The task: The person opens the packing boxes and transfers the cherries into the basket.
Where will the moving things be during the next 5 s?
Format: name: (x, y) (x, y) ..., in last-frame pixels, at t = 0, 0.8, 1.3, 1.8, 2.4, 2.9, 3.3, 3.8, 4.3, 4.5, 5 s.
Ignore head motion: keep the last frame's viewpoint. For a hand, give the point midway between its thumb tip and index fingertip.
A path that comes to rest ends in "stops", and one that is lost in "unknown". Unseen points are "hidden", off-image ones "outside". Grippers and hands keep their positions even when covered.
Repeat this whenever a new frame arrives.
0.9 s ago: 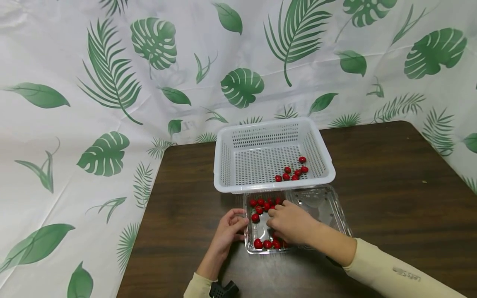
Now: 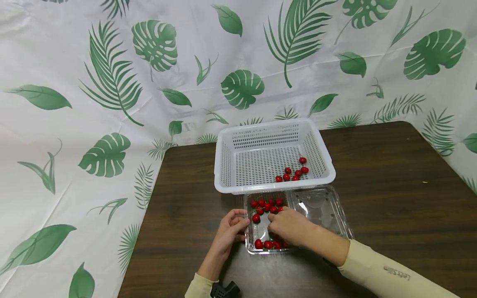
pair of red cherries: hidden (270, 227) (267, 218) (275, 200) (286, 175) (296, 168) (297, 167) (300, 166) (301, 168) (301, 171) hidden
right hand: (281, 232) (272, 228) (268, 219) (272, 203) (283, 177) (292, 169) (295, 167) (298, 168) (301, 168) (301, 168) (296, 169)

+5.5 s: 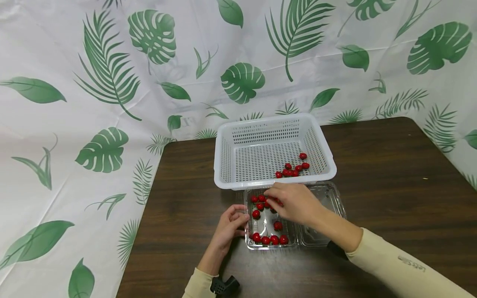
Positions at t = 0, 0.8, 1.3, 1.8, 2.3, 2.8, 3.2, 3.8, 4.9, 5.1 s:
pair of red cherries: (263, 205) (263, 208) (267, 209) (272, 210) (276, 211) (283, 199) (294, 184) (302, 170) (309, 168) (308, 169)
right hand: (269, 199) (263, 214) (265, 219) (267, 220) (269, 214) (276, 202) (287, 187) (299, 172) (303, 170) (305, 170)

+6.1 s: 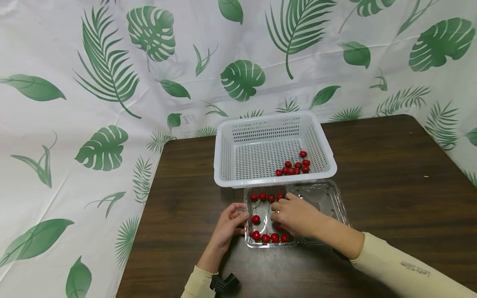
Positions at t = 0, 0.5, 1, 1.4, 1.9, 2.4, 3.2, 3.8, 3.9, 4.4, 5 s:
pair of red cherries: (279, 225) (278, 225) (277, 225) (276, 225) (277, 215) (281, 203) (290, 186) (300, 169) stops
right hand: (280, 223) (282, 226) (281, 228) (278, 228) (276, 219) (280, 208) (290, 189) (299, 172) (300, 171) stops

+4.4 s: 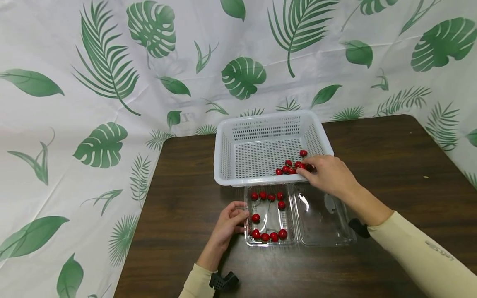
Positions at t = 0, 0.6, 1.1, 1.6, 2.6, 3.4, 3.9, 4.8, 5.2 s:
pair of red cherries: (278, 235) (278, 235) (278, 235) (276, 237) (275, 235) (273, 212) (282, 189) (300, 165) (302, 164)
right hand: (301, 169) (303, 169) (281, 191) (277, 239) (278, 235) (272, 212) (283, 191) (300, 167) (304, 165)

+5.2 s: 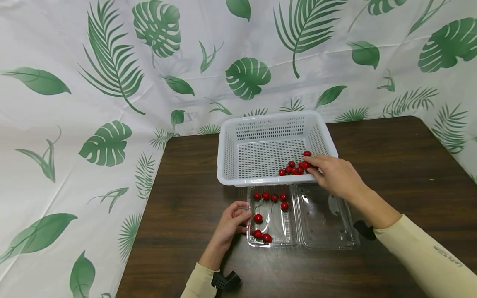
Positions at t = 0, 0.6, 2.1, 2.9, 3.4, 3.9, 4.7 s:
pair of red cherries: (262, 236) (262, 236) (259, 234) (267, 229) (282, 198) (301, 170) (307, 161)
right hand: (308, 166) (311, 165) (259, 236) (267, 230) (283, 201) (302, 173) (307, 163)

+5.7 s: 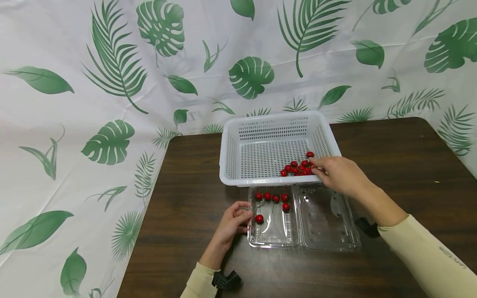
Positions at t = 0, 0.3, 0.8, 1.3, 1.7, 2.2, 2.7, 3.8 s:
pair of red cherries: (281, 198) (281, 198) hidden hidden hidden (273, 214) (276, 210) (289, 174)
right hand: (313, 167) (304, 170) (278, 208) (279, 209) (281, 213) (276, 216) (273, 213) (290, 178)

